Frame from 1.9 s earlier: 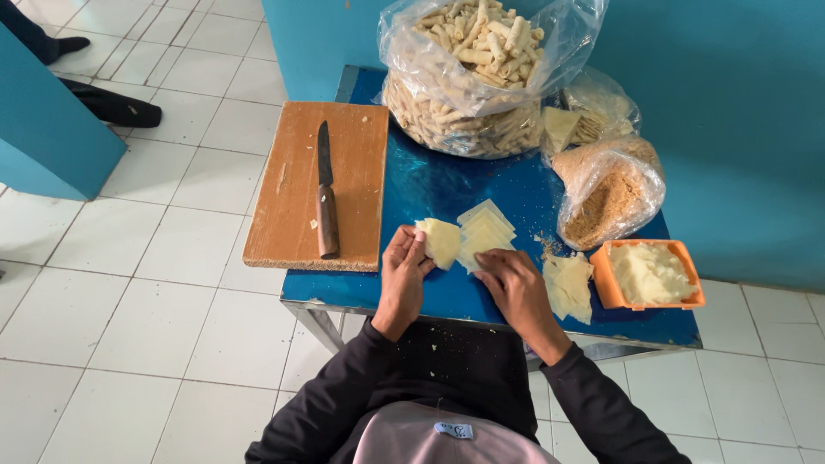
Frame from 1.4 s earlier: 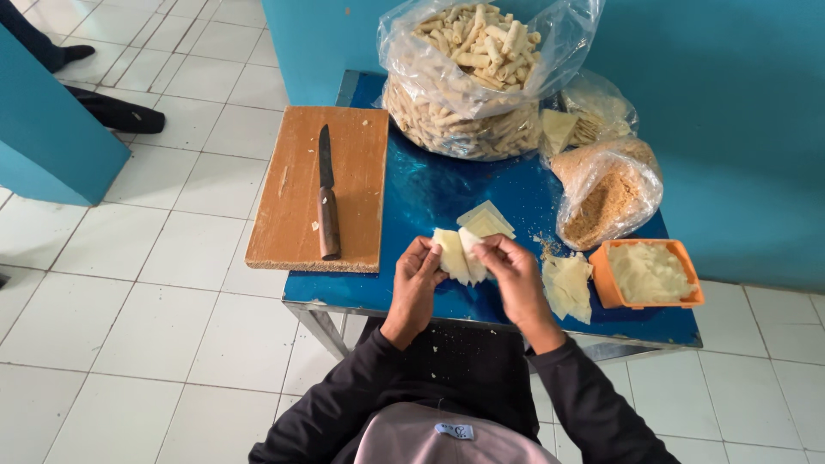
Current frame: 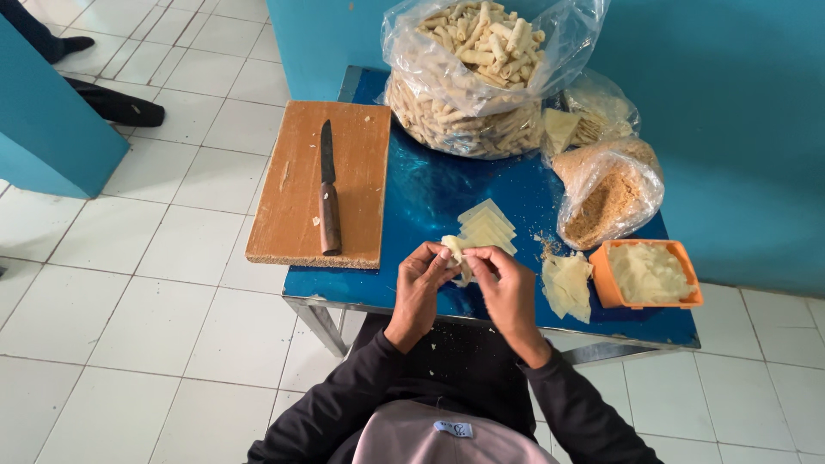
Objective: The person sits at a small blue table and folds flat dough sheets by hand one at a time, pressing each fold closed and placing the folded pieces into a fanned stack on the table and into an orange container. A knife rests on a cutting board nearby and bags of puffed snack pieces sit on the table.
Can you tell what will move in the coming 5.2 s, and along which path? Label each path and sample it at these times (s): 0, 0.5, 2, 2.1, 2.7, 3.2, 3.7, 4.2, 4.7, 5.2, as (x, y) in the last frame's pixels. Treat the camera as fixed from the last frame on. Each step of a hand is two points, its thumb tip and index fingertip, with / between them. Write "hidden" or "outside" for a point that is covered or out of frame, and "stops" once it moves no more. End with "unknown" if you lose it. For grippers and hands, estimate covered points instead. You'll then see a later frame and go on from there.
pale square dough sheet: (452, 250) (451, 259) (460, 260) (455, 258) (442, 237) (467, 254) (466, 261) (459, 268) (431, 250) (436, 258)
pale square dough sheet: hidden hidden hidden hidden hidden hidden hidden (481, 263) (516, 274) (484, 286)
pale square dough sheet: hidden hidden (475, 264) (481, 259) (484, 275) (486, 284) (486, 284) (486, 284) (486, 284) hidden
pale square dough sheet: (464, 259) (495, 259) hidden hidden hidden hidden hidden hidden hidden hidden
left hand: (446, 250)/(452, 256) (437, 246)/(439, 251) (456, 256)/(459, 261) (447, 250)/(450, 257) (432, 227)/(432, 234) (451, 249)/(467, 252) (458, 256)/(468, 251) (472, 271)/(451, 259) (437, 246)/(420, 246) (431, 251)/(422, 242)
right hand: (469, 257)/(468, 250) (519, 251)/(509, 244) (481, 257)/(474, 259) (493, 259)/(480, 257) (493, 292)/(489, 283) (466, 279)/(485, 254) (502, 258)/(484, 250) (487, 263)/(481, 261) (525, 271)/(526, 261) (476, 301)/(471, 288)

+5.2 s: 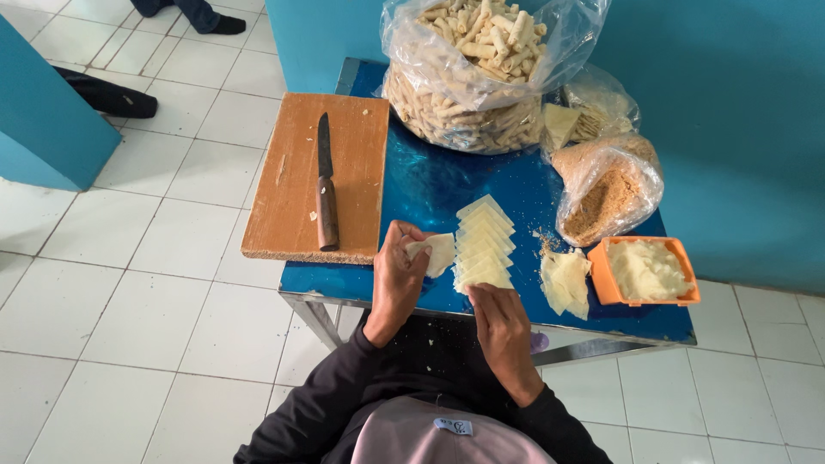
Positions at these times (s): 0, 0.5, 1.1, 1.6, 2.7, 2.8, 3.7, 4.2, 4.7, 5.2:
pale square dough sheet: (434, 254) (479, 278) (481, 294) (486, 301) stops
left hand: (428, 246)/(420, 238) (470, 271)/(465, 251) (464, 294)/(465, 265) (450, 286)/(450, 267) (456, 292)/(459, 256) (462, 292)/(465, 248) (472, 295)/(472, 249) stops
right hand: (473, 297)/(469, 284) (499, 283)/(498, 262) (491, 296)/(503, 267) (605, 293)/(622, 262) (577, 282)/(604, 267) (546, 291)/(559, 266) (527, 312)/(482, 280) (541, 286)/(504, 251) (547, 294)/(502, 263) (557, 290)/(518, 256)

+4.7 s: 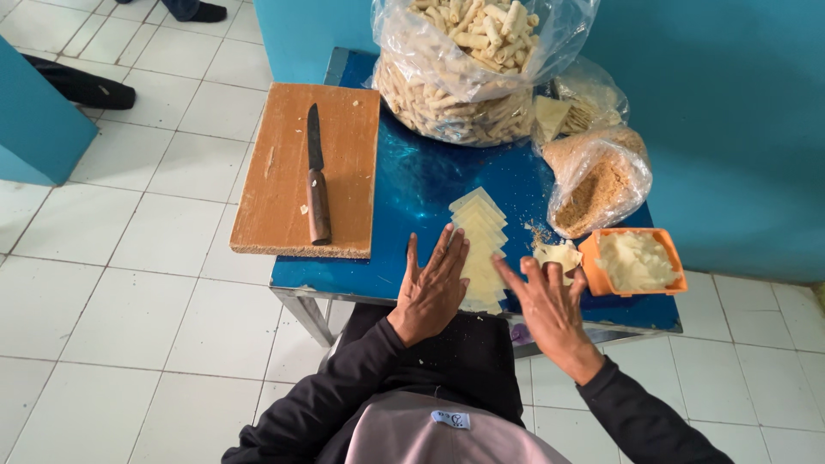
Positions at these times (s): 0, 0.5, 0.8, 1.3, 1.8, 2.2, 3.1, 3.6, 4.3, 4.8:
left hand: (465, 285)/(464, 241) (461, 285)/(461, 242) (462, 284)/(462, 241) (461, 283)/(460, 241) (466, 271)/(456, 227) (468, 265)/(458, 226) (472, 261)/(459, 231) stops
right hand: (537, 286)/(493, 255) (547, 281)/(509, 248) (611, 300)/(627, 266) (595, 295)/(609, 280) (523, 265)/(497, 237) (520, 262)/(486, 235) (518, 233)/(473, 208) (509, 227)/(473, 202) (520, 211)/(477, 188) (521, 227)/(492, 197)

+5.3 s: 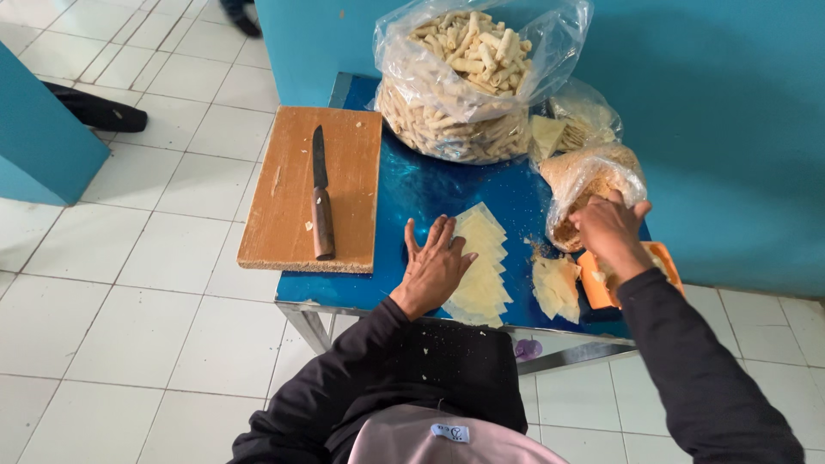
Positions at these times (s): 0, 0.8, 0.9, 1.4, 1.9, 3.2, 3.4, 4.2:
left hand: (472, 256)/(458, 247) (448, 313)/(437, 301) (447, 311)/(441, 305) (460, 314)/(456, 304) (462, 329)/(466, 305) (464, 316)/(463, 309) (463, 315)/(462, 308) (457, 300)/(464, 296)
right hand: (584, 221)/(569, 228) (560, 231)/(563, 239) (527, 256)/(529, 258) (498, 324)/(469, 304) (514, 346)/(495, 322) (496, 326)/(498, 300) (495, 319)/(488, 309) (481, 305)/(480, 298)

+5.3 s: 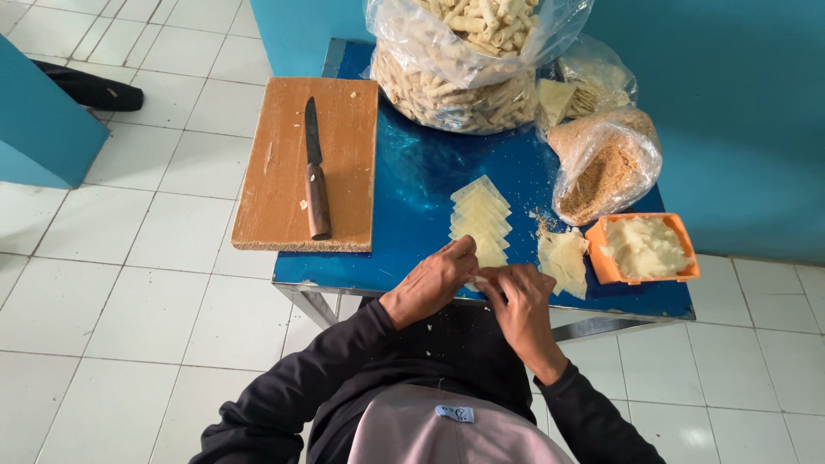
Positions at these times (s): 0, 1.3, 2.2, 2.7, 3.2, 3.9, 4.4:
pale square dough sheet: (476, 278) (514, 218) hidden hidden hidden hidden hidden
left hand: (475, 275)/(468, 274) (468, 301)/(478, 275) (463, 279)/(460, 264) (463, 274)/(457, 272) (461, 283)/(462, 275) (463, 273)/(460, 271) (473, 274)/(470, 273)
right hand: (478, 284)/(482, 275) (512, 223)/(531, 184) (599, 181)/(602, 187) (597, 183)/(594, 192) (481, 277)/(481, 271) (515, 293)/(521, 280) (512, 289)/(519, 282)

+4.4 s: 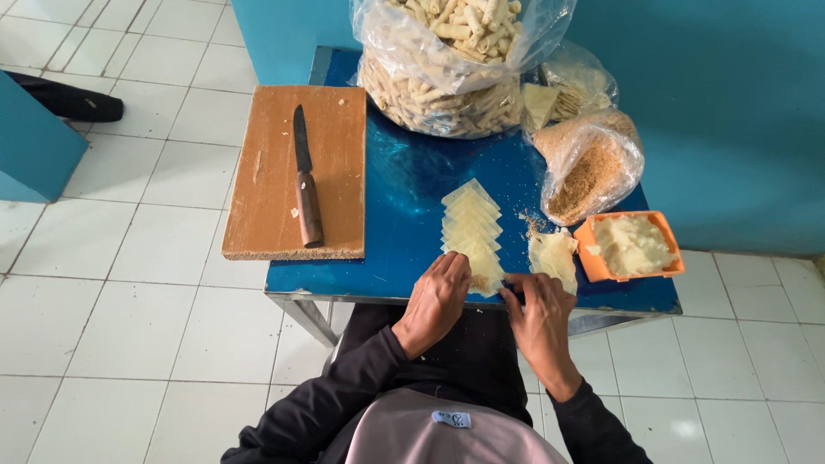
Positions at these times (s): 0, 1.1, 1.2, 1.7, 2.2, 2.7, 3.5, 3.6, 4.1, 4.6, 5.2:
pale square dough sheet: (483, 277) (477, 283) (476, 284) (482, 275) (478, 279) (478, 276) (475, 269) (476, 259) (481, 248) hidden hidden
left hand: (466, 277)/(462, 276) (470, 299)/(475, 277) (470, 300)/(474, 278) (468, 279)/(470, 276) (469, 277)/(468, 276) (475, 270)/(470, 269) (474, 270)/(472, 255) (469, 274)/(471, 257) (455, 296)/(471, 271) (457, 291)/(473, 269) (457, 278)/(448, 262)
right hand: (504, 290)/(510, 283) (493, 295)/(493, 278) (490, 297)/(491, 281) (488, 272)/(492, 270) (481, 286)/(482, 276) (486, 274)/(488, 269) (499, 287)/(487, 268) (500, 283)/(487, 260) (485, 255)/(494, 215) (581, 4)/outside (580, 176)/(581, 188)

